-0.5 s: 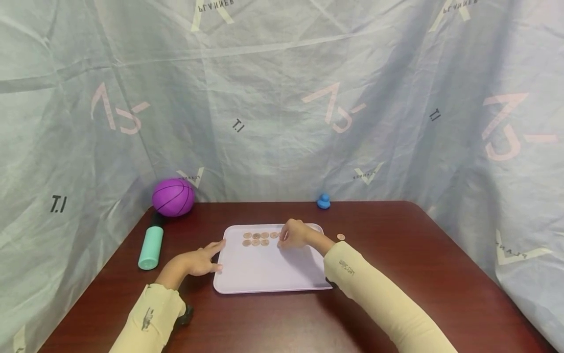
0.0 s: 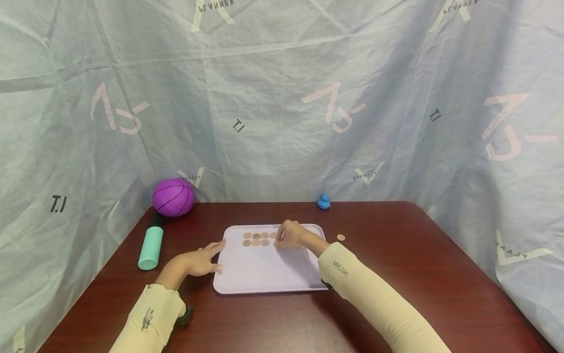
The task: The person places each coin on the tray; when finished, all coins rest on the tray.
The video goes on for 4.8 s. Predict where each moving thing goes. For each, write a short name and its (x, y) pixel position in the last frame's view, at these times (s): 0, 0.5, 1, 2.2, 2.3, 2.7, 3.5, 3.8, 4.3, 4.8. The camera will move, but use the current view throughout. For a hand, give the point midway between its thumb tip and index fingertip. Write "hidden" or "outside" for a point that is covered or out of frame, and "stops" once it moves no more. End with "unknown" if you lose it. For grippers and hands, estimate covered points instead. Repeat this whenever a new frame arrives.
right hand: (280, 245) (277, 244) (277, 244) (296, 237) (302, 235) (322, 231) (341, 236) stops

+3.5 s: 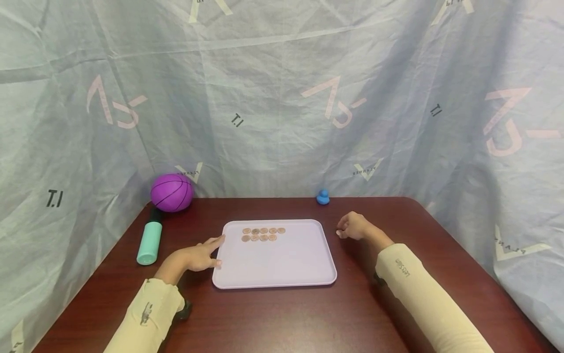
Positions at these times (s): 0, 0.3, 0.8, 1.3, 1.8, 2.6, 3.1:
round copper-colored coin: (339, 232) (339, 233) (339, 232) (337, 234) (324, 228) (295, 234) (285, 239)
right hand: (341, 231) (342, 233) (341, 233) (340, 234) (327, 228) (299, 233) (288, 240)

